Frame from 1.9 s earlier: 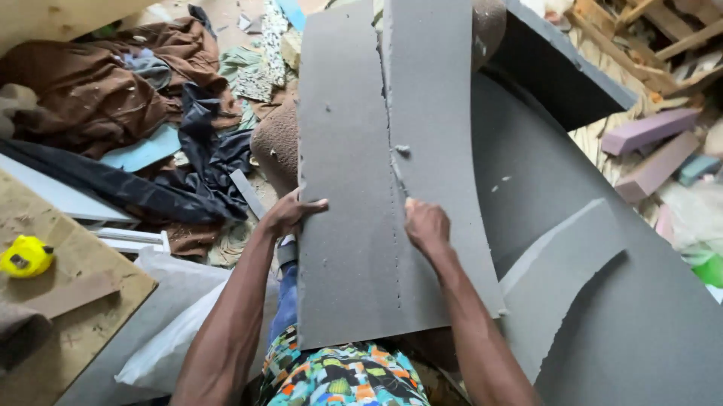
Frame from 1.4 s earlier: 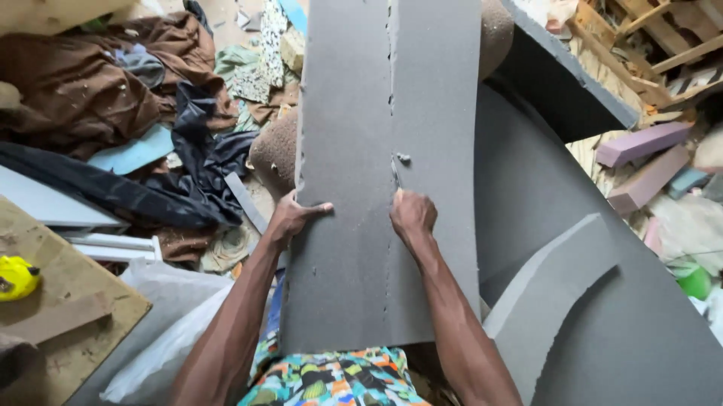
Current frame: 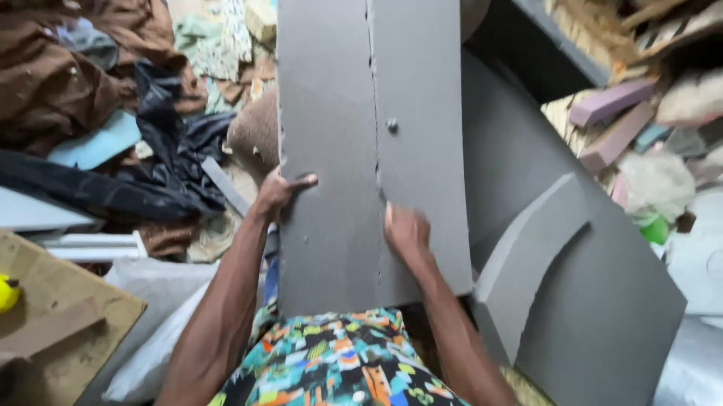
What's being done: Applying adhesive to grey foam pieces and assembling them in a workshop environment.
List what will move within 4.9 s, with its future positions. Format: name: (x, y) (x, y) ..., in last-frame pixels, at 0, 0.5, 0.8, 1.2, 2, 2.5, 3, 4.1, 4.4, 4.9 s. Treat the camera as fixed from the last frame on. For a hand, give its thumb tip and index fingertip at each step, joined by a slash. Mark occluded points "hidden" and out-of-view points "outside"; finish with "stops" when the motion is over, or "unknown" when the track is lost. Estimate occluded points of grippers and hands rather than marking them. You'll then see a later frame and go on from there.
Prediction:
long grey foam strip with two ragged edges: (328, 141) (327, 140) (322, 140) (318, 138) (321, 143) (329, 143) (326, 150) (329, 148) (332, 156) (303, 143)
long thin knife with wooden handle: (384, 198) (390, 225) (378, 205) (377, 213) (377, 232) (384, 238) (385, 263) (389, 300) (391, 300) (432, 277)
left hand: (327, 178)/(306, 165) (316, 171)/(300, 161) (309, 172)/(295, 163) (308, 168)/(295, 157) (314, 232)/(298, 226) (325, 232)/(309, 218) (320, 231)/(302, 218) (311, 234)/(306, 225) (316, 236)/(311, 227) (272, 220)/(266, 201)
right hand: (389, 211)/(395, 231) (403, 256)/(404, 279) (385, 214)/(390, 230) (380, 223)/(388, 239) (381, 260)/(385, 272) (389, 252)/(394, 272) (388, 272)/(400, 293) (400, 334)/(403, 349) (398, 323)/(402, 335) (437, 331)/(440, 347)

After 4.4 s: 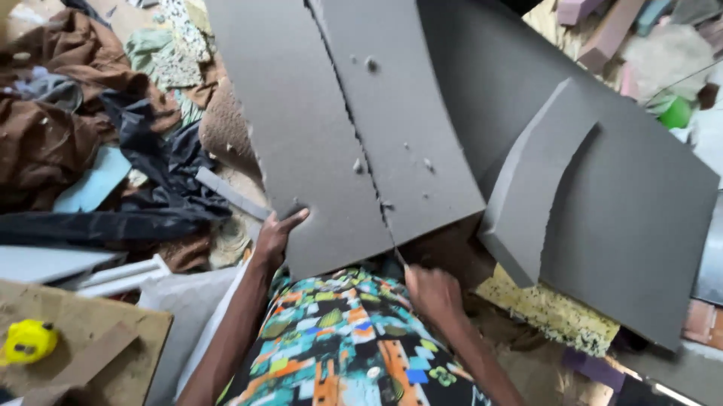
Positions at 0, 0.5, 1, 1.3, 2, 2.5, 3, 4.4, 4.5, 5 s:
long grey foam strip with two ragged edges: (299, 130) (260, 123) (106, 147) (102, 146) (286, 89) (385, 91) (418, 114) (375, 50) (396, 44) (376, 54)
short curved grey foam piece: (537, 175) (537, 175) (537, 175) (537, 175) (537, 175) (537, 175) (537, 175) (536, 163) (552, 160) (518, 164)
long thin knife with wooden handle: (399, 255) (429, 221) (312, 110) (302, 114) stops
left hand: (306, 213)/(302, 206) (251, 207)/(245, 191) (163, 237)/(139, 235) (155, 253)/(135, 245) (307, 222)/(283, 205) (402, 202)/(384, 201) (410, 201)/(401, 201) (429, 164)/(403, 163) (459, 145)/(438, 147) (424, 160)/(405, 165)
right hand: (411, 274)/(419, 284) (445, 272)/(453, 286) (316, 138)/(329, 144) (317, 137)/(330, 128) (384, 126)/(371, 133) (498, 240)/(489, 243) (562, 287)/(537, 291) (542, 213)/(532, 219) (579, 201)/(564, 208) (470, 236)/(501, 227)

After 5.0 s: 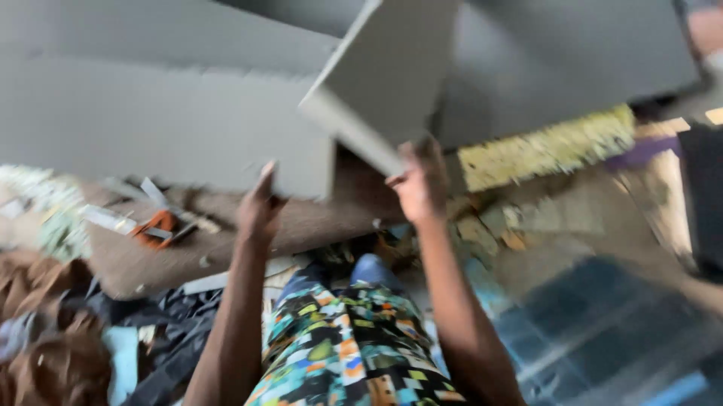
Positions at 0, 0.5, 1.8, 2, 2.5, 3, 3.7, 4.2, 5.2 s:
long grey foam strip with two ragged edges: (136, 126) (163, 165) (162, 178) (166, 186) (97, 173) (127, 188) (144, 159) outside (426, 95)
long grey foam strip with one smooth edge: (169, 32) (169, 32) (169, 32) (169, 32) (183, 62) (215, 27) (99, 31) stops
short curved grey foam piece: (390, 68) (378, 93) (493, 35) (466, 59) (483, 36) (483, 36) (483, 36) (483, 36) hidden
left hand: (276, 165)/(276, 175) (264, 211)/(259, 222) (263, 243)/(259, 214) (262, 233)/(259, 220) (270, 206)/(269, 214) (270, 204)/(265, 207) (266, 214)/(270, 196) (326, 158)/(317, 151) (279, 202)/(266, 190)
right hand: (387, 180)/(403, 150) (392, 173)/(394, 179) (552, 65)/(555, 63) (479, 109)/(473, 119) (365, 79)/(370, 91) outside (395, 83)/(388, 94) (466, 87)/(421, 93) (438, 199)/(431, 209)

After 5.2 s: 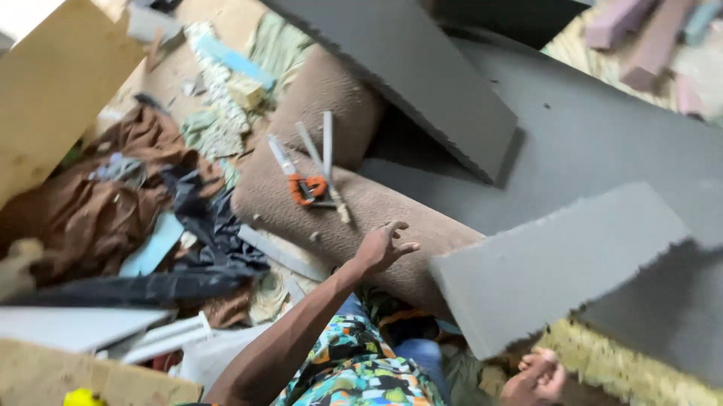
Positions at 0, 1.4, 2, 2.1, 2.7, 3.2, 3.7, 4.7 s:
left hand: (422, 248)/(410, 229) (251, 290)/(230, 282) (101, 205)/(86, 200) (96, 185)/(81, 180) (130, 70)/(125, 69) outside outside outside
right hand: (556, 354)/(538, 355) (275, 257)/(275, 244) (176, 165)/(182, 158) (170, 152)/(176, 146) (153, 28)/(161, 32) outside outside outside

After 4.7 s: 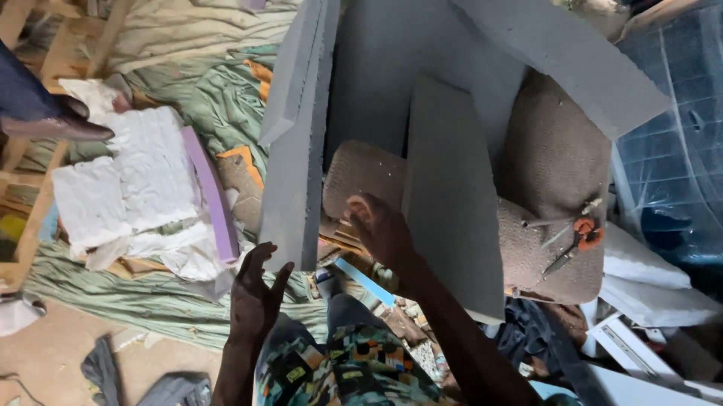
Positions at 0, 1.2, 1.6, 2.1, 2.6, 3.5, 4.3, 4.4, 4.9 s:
long grey foam strip with one smooth edge: (454, 197) (440, 199) (440, 142) (403, 92) (486, 176) stops
wide dark grey foam panel: (299, 152) (299, 152) (299, 152) (299, 152) (299, 152) (265, 112) (314, 92) (314, 92) hidden
left hand: (289, 266)/(274, 249) (454, 327)/(484, 321) (475, 192)/(492, 146) (464, 158)/(459, 101) (570, 230)/(549, 175) (274, 172)/(250, 149) (403, 164)/(394, 142) (458, 183)/(452, 167) (623, 305)/(618, 272)
right hand: (347, 215)/(348, 204) (499, 341)/(503, 333) (629, 325)/(616, 313) (594, 261)/(577, 261) (468, 316)/(467, 315) (377, 220)/(381, 227) (494, 237)/(495, 223) (525, 236)/(532, 239) (644, 350)/(647, 347)

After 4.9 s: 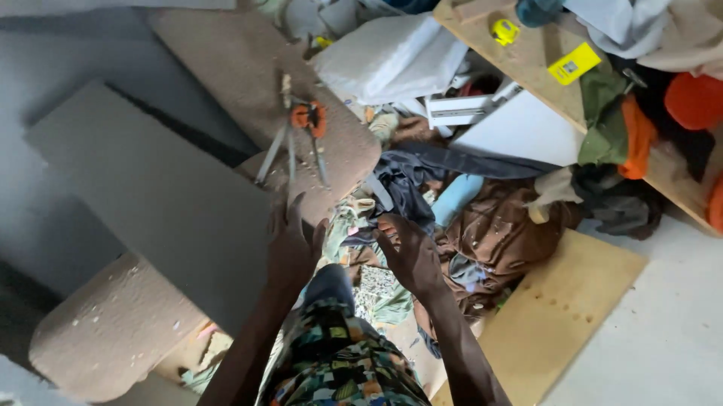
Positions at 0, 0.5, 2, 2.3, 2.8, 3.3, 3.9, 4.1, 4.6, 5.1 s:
left hand: (326, 220)/(300, 192) (371, 126)/(347, 109) outside outside outside outside outside outside outside outside
right hand: (373, 233)/(378, 220) (407, 119)/(409, 113) outside outside outside outside outside outside outside outside

